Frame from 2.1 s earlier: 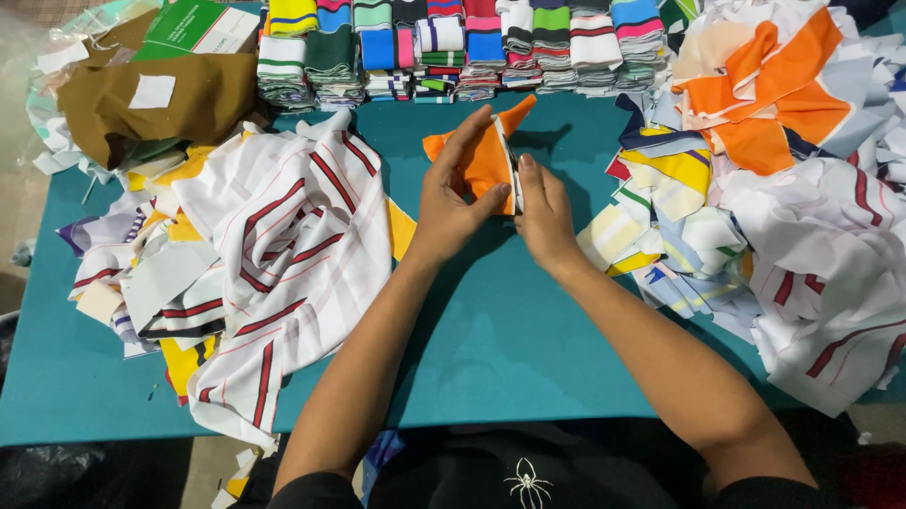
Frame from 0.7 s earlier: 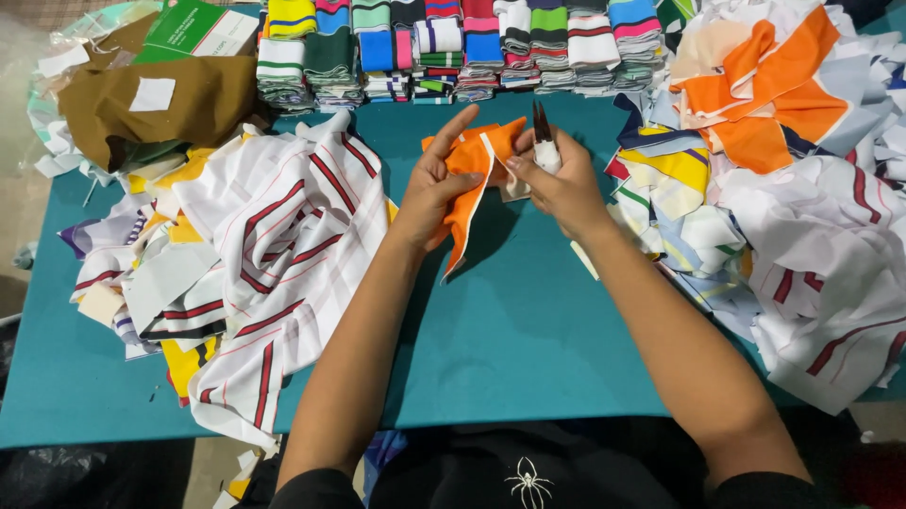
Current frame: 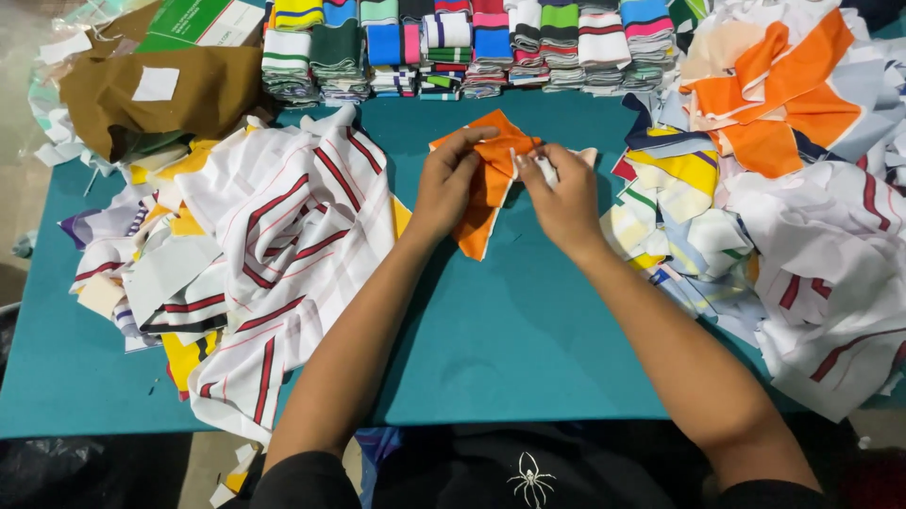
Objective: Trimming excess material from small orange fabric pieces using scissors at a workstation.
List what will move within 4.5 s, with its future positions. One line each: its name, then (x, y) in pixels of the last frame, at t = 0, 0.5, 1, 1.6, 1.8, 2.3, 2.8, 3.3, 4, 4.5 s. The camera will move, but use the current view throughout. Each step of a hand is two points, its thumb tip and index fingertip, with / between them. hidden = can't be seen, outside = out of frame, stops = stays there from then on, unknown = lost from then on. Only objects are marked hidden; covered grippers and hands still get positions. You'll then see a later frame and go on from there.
orange fabric piece with beige strip: (491, 173) (497, 169) (479, 176) (477, 160) (486, 162) stops
white-handled thread snips: (544, 167) (530, 157) (507, 169) (515, 175) stops
left hand: (467, 151)/(497, 124) (497, 155)/(504, 140) (464, 133)/(449, 98) (488, 160)/(476, 109) (493, 162)/(480, 113) (498, 157)/(481, 112) (502, 161)/(476, 106) (509, 165)/(481, 108) (517, 172)/(488, 109) (515, 171)/(486, 108)
right hand: (514, 158)/(527, 167) (542, 150)/(511, 175) (516, 152)/(507, 196) (521, 144)/(515, 199) (528, 149)/(519, 195) (520, 148)/(503, 190) (518, 151)/(501, 189) (523, 144)/(505, 187) stops

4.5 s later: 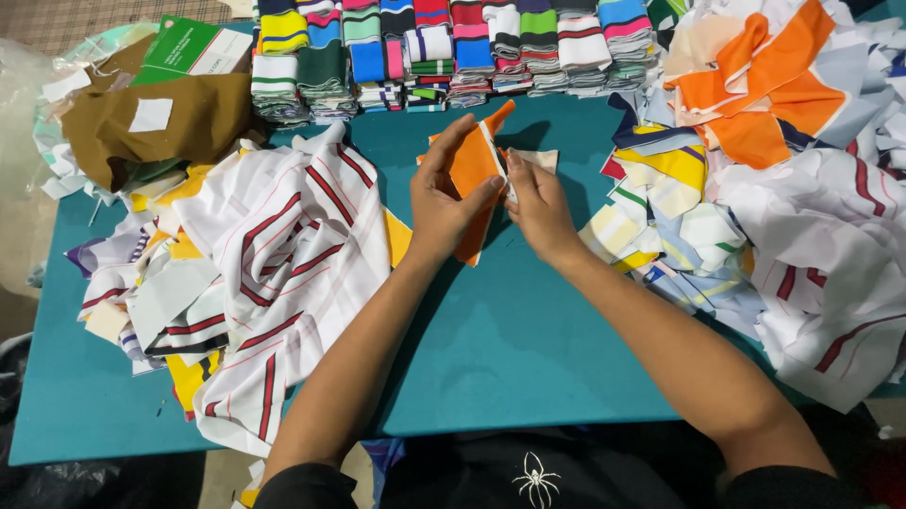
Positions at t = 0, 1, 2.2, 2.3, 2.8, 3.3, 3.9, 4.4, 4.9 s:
white-handled thread snips: (508, 182) (516, 181) (514, 178) (501, 170) (539, 147) (546, 142) (596, 121) (543, 152) (549, 152)
left hand: (502, 177)/(468, 117) (521, 194)/(490, 122) (509, 181)/(482, 118) (474, 155)/(453, 115) (477, 162)/(445, 94) (461, 157)/(441, 103) (464, 162)/(443, 108) (452, 147)/(448, 98) (464, 151)/(459, 188)
right hand: (506, 150)/(499, 195) (520, 148)/(514, 192) (517, 141)/(520, 190) (509, 151)/(512, 193) (514, 151)/(521, 171) (512, 152)/(516, 146) (585, 120)/(597, 89) (509, 170)/(521, 171) (522, 170)/(520, 157)

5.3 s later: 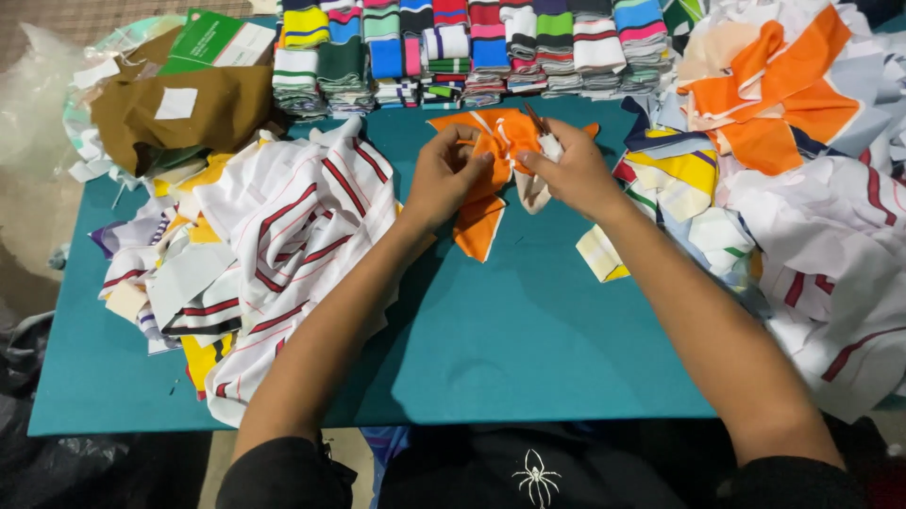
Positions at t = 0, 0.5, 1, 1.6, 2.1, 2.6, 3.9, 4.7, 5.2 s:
orange fabric piece with beige strip: (495, 158) (481, 172) (476, 167) (473, 166) (475, 148) (476, 151) (485, 153) stops
white-handled thread snips: (546, 141) (537, 151) (562, 134) (501, 171) (509, 175) (509, 174) (516, 168) stops
left hand: (492, 154)/(488, 144) (468, 153)/(495, 126) (461, 143)/(466, 109) (478, 148)/(461, 96) (487, 148)/(466, 96) (497, 151)/(477, 100) (499, 156)/(478, 101) (519, 177)/(504, 109) (509, 168)/(491, 103)
right hand: (519, 150)/(515, 139) (496, 161)/(503, 145) (533, 129)/(538, 123) (502, 143)/(494, 199) (512, 143)/(500, 199) (514, 143)/(505, 197) (523, 143)/(512, 188) (531, 138)/(522, 183) (527, 138)/(522, 186)

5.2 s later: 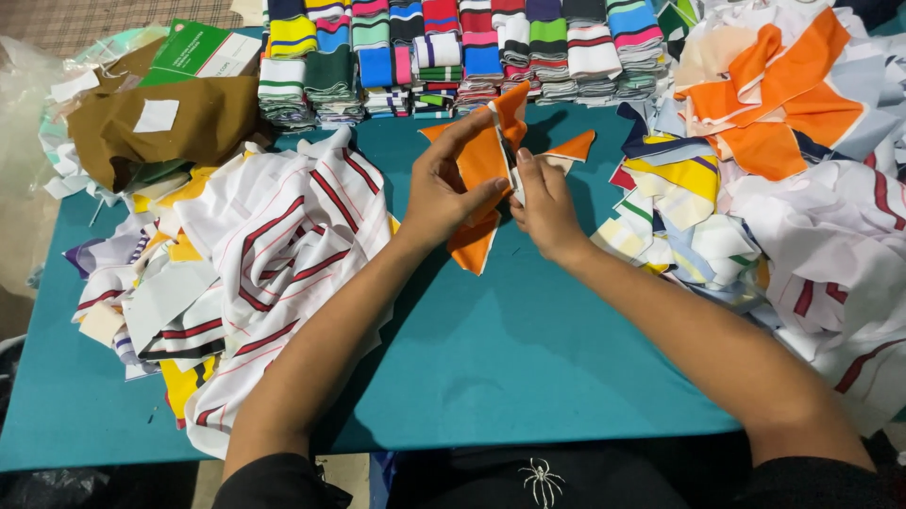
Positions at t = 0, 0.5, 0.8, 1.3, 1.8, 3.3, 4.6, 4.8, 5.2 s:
orange fabric piece with beige strip: (483, 164) (484, 166) (489, 169) (491, 169) (490, 166) (480, 174) (463, 169) stops
white-handled thread snips: (514, 175) (517, 177) (522, 177) (528, 177) (526, 175) (540, 145) (607, 95) (549, 143) (512, 176)
left hand: (505, 177)/(485, 110) (508, 177)/(494, 110) (516, 187)/(498, 112) (517, 188)/(501, 114) (515, 187)/(497, 112) (477, 144)/(471, 114) (440, 134)/(445, 101) (440, 136)/(444, 97) (464, 134)/(459, 104)
right hand: (522, 146)/(517, 194) (522, 152)/(522, 183) (531, 148)/(519, 187) (535, 143)/(530, 180) (529, 143)/(523, 179) (509, 153)/(517, 159) (587, 107)/(614, 80) (543, 115)/(533, 145) (514, 145)/(507, 185)

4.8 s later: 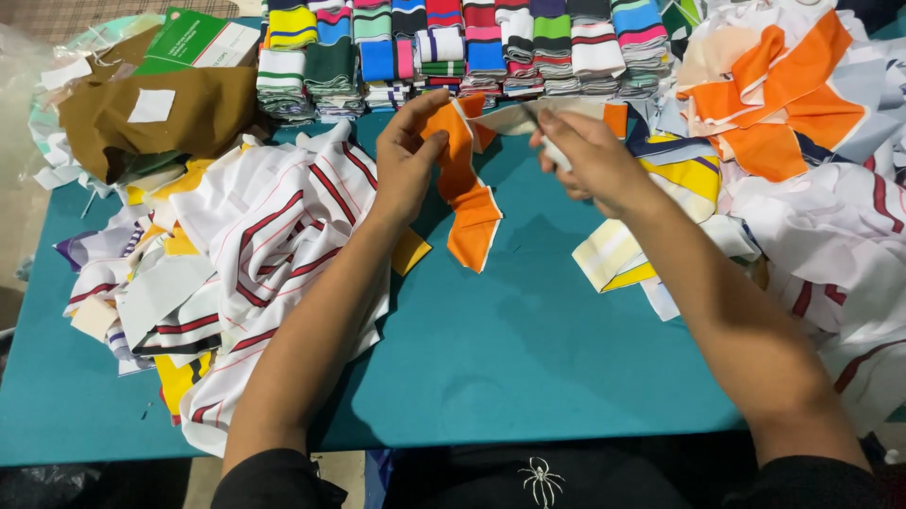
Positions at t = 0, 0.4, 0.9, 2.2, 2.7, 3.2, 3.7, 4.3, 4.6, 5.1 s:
orange fabric piece with beige strip: (459, 170) (462, 174) (468, 168) (476, 179) (474, 189) (478, 194) (477, 194) (470, 180) (470, 177) (475, 160)
white-handled thread snips: (549, 143) (511, 176) (511, 184) (511, 184) (500, 173) (509, 191) (504, 190) (516, 180) (504, 175) (514, 179)
left hand: (439, 135)/(444, 95) (463, 133)/(459, 103) (461, 136)/(463, 101) (490, 157)/(481, 108) (489, 148)/(478, 118) (504, 150)/(494, 164) (477, 132)/(482, 133) (449, 134)/(454, 102) (468, 139)/(460, 97) (488, 159)/(475, 103)
right hand: (543, 115)/(532, 145) (514, 145)/(506, 185) (514, 150)/(511, 200) (512, 148)/(505, 199) (487, 179)/(487, 176) (509, 159)/(505, 174) (505, 167)/(496, 174) (518, 153)/(492, 170) (509, 162)/(485, 175) (524, 150)/(493, 176)

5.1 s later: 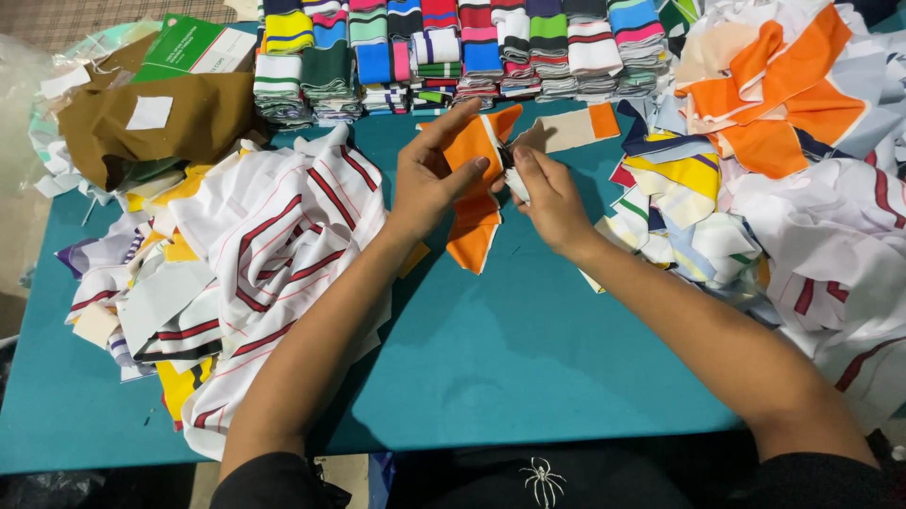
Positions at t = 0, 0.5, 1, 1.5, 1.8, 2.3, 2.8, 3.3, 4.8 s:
orange fabric piece with beige strip: (473, 158) (475, 160) (477, 160) (474, 158) (477, 159) (480, 161) (484, 163) (491, 171) (461, 173)
white-handled thread snips: (512, 177) (513, 180) (515, 183) (515, 187) (513, 183) (515, 184) (518, 182) (523, 183) (556, 136)
left hand: (485, 157)/(472, 101) (493, 165)/(481, 106) (501, 170)/(484, 105) (496, 165)/(481, 101) (497, 169)/(482, 102) (504, 172)/(490, 105) (509, 176)/(494, 108) (515, 191)/(504, 112) (440, 141)/(421, 89)
right hand: (521, 148)/(491, 175) (517, 150)/(498, 176) (516, 149)/(497, 160) (517, 153)/(495, 172) (517, 158)/(496, 173) (518, 152)/(493, 176) (523, 152)/(499, 171) (527, 146)/(510, 177) (554, 136)/(553, 130)

